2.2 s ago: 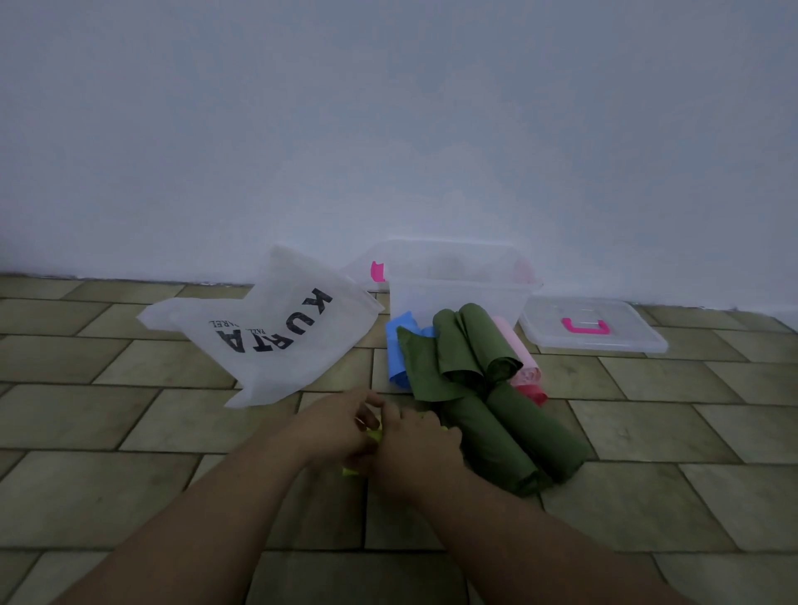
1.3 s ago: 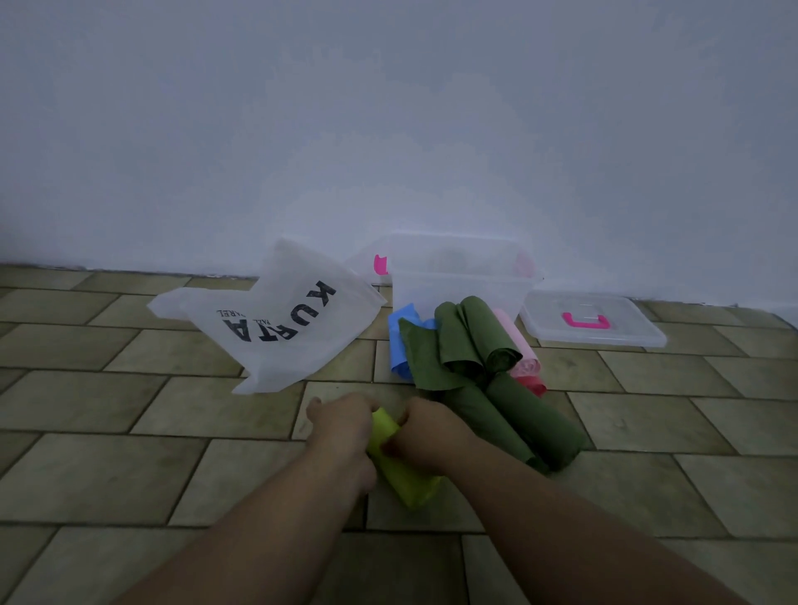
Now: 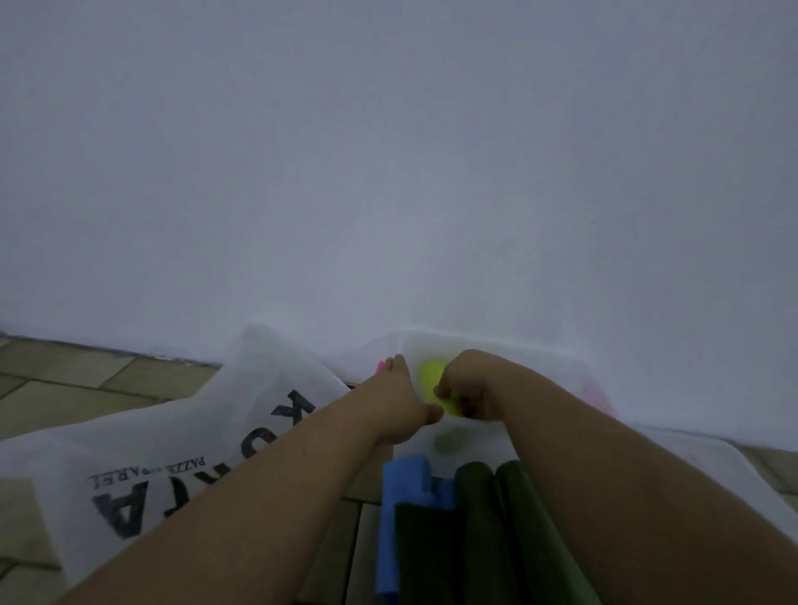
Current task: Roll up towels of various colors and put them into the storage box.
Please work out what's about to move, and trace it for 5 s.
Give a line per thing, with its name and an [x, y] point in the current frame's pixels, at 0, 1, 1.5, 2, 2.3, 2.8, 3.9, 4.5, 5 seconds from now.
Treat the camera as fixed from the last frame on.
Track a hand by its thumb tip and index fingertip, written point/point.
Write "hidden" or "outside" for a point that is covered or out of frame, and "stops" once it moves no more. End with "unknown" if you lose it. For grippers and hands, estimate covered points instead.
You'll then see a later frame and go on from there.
yellow-green rolled towel: [439, 387] [426, 396] stops
left hand: [442, 406]/[405, 353] [384, 527]/[351, 441] outside outside outside outside/[340, 590] outside/[342, 584] outside outside
right hand: [439, 395]/[447, 398] [521, 471]/[535, 483] outside outside outside outside outside outside outside

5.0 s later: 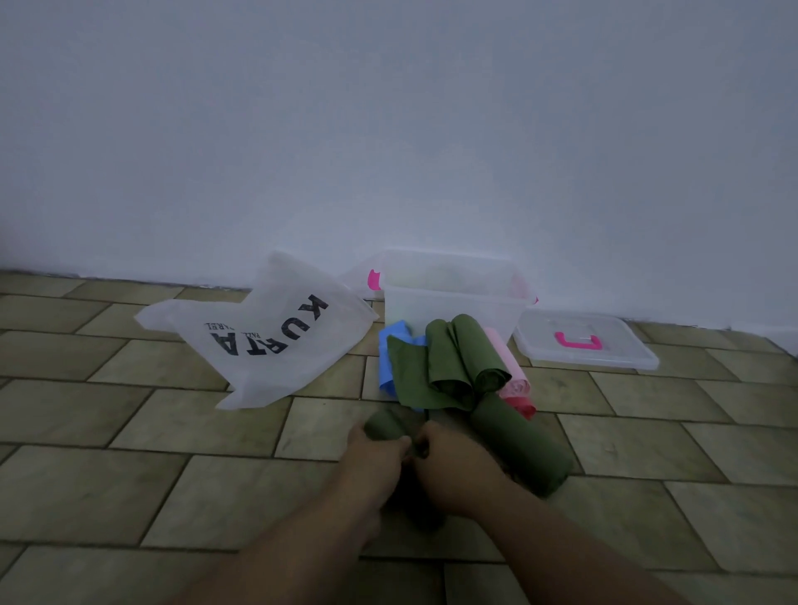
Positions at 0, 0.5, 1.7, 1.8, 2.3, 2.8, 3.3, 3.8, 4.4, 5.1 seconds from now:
dark green rolled towel: [409, 464] [400, 426] [421, 289] stops
dark green rolled towel: [521, 443] [521, 443] [521, 443] [521, 443] [496, 432] [425, 478] [422, 483] [414, 463] [404, 487] [476, 275]
left hand: [406, 436]/[367, 419] [414, 374]/[391, 362] [432, 280]/[386, 249] [421, 280]/[379, 244] [394, 477]/[367, 406] [375, 435]/[357, 398] [395, 457]/[361, 395] [377, 424]/[345, 389] [414, 437]/[393, 436] [434, 256]/[399, 244]
right hand: [404, 450]/[418, 445] [397, 413]/[401, 401] [426, 292]/[435, 292] [435, 263]/[436, 265] [499, 453]/[504, 403] [442, 493]/[413, 449] [404, 524]/[427, 446] [424, 477]/[433, 455] [395, 472]/[410, 489] [484, 264]/[480, 252]

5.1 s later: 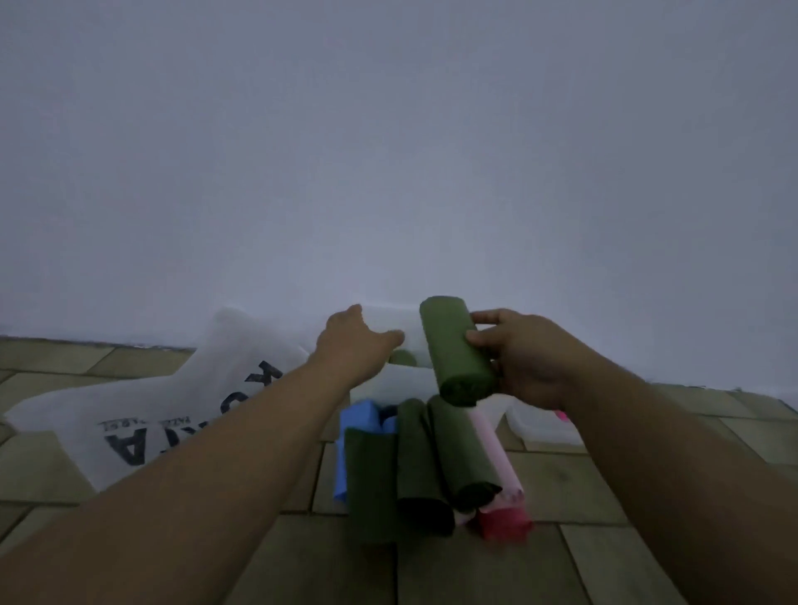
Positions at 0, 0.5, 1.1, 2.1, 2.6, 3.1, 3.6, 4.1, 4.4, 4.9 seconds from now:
dark green rolled towel: [455, 351] [427, 357] [421, 355] [427, 359] [427, 359] [427, 359] [427, 359] [427, 359] [427, 359] hidden
dark green rolled towel: [464, 455] [464, 455] [464, 455] [464, 455] [464, 455] [450, 449] outside [403, 597] outside outside
left hand: [404, 325]/[364, 306] [409, 358]/[346, 316] [409, 355]/[344, 314] [344, 566]/[321, 480] outside/[319, 516] outside/[318, 515] [338, 593]/[317, 506] outside/[376, 551] outside/[373, 572] [342, 583]/[331, 549]
right hand: [465, 341]/[460, 322] [432, 368]/[437, 368] [429, 360]/[430, 367] [477, 519]/[491, 440] [511, 478]/[525, 449] [437, 451]/[457, 455] outside/[440, 604] outside/[420, 527] outside/[391, 589] outside/[370, 600]

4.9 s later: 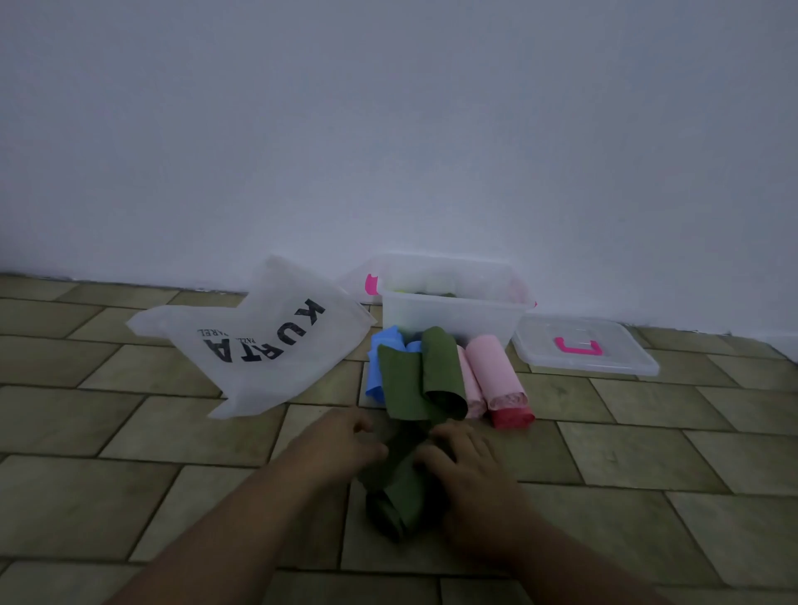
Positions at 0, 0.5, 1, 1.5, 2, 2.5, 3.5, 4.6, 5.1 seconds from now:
dark green rolled towel: [407, 488] [404, 475] [452, 491] [453, 490] [447, 495] [426, 484] [413, 475] [423, 473] [499, 290]
left hand: [389, 444]/[378, 427] [392, 447]/[373, 411] [378, 443]/[349, 397] [420, 475]/[420, 426] [411, 474]/[416, 424] [430, 505]/[427, 463] [403, 469]/[406, 452] [435, 446]/[392, 412] [446, 276]/[409, 254]
right hand: [429, 501]/[410, 455] [373, 513]/[415, 414] [429, 546]/[450, 444] [435, 549]/[451, 447] [464, 541]/[446, 447] [444, 486]/[430, 453] [420, 490]/[416, 453] [427, 474]/[425, 465] [507, 288]/[490, 298]

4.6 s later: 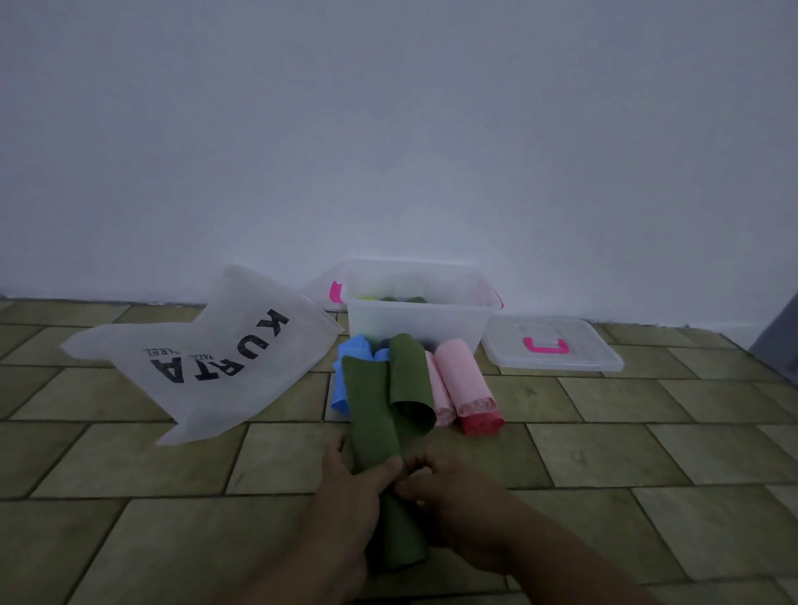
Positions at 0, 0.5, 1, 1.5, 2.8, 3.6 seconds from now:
dark green rolled towel: [388, 489] [462, 296] [435, 302] stops
light pink rolled towel: [464, 377] [464, 377] [464, 377] [464, 377] [439, 509] [419, 521]
left hand: [400, 459]/[357, 426] [410, 281]/[372, 259] [404, 300]/[359, 270] [403, 299]/[358, 273] [434, 507]/[432, 486] [407, 470]/[367, 455]
right hand: [391, 490]/[391, 479] [470, 292]/[454, 303] [435, 308]/[440, 314] [442, 277]/[442, 277] [443, 529]/[424, 470] [406, 493]/[424, 502]

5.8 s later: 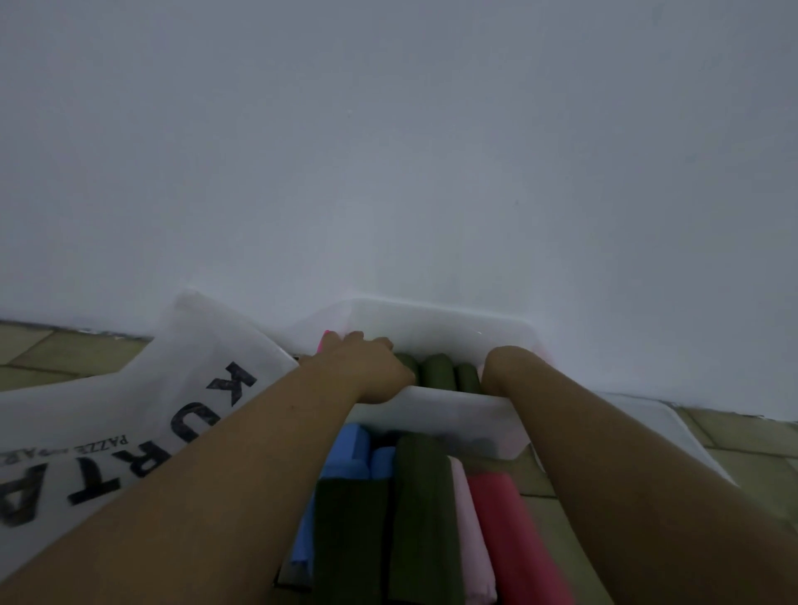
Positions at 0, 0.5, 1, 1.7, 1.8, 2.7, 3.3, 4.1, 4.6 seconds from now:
red rolled towel: [517, 543] [517, 543] [534, 566] outside outside outside [386, 345] [378, 350] [377, 370]
left hand: [405, 378]/[384, 351] [405, 364]/[368, 306] outside outside outside [441, 604]/[426, 553] [406, 368]/[353, 308] [401, 359]/[347, 308] outside/[298, 564]

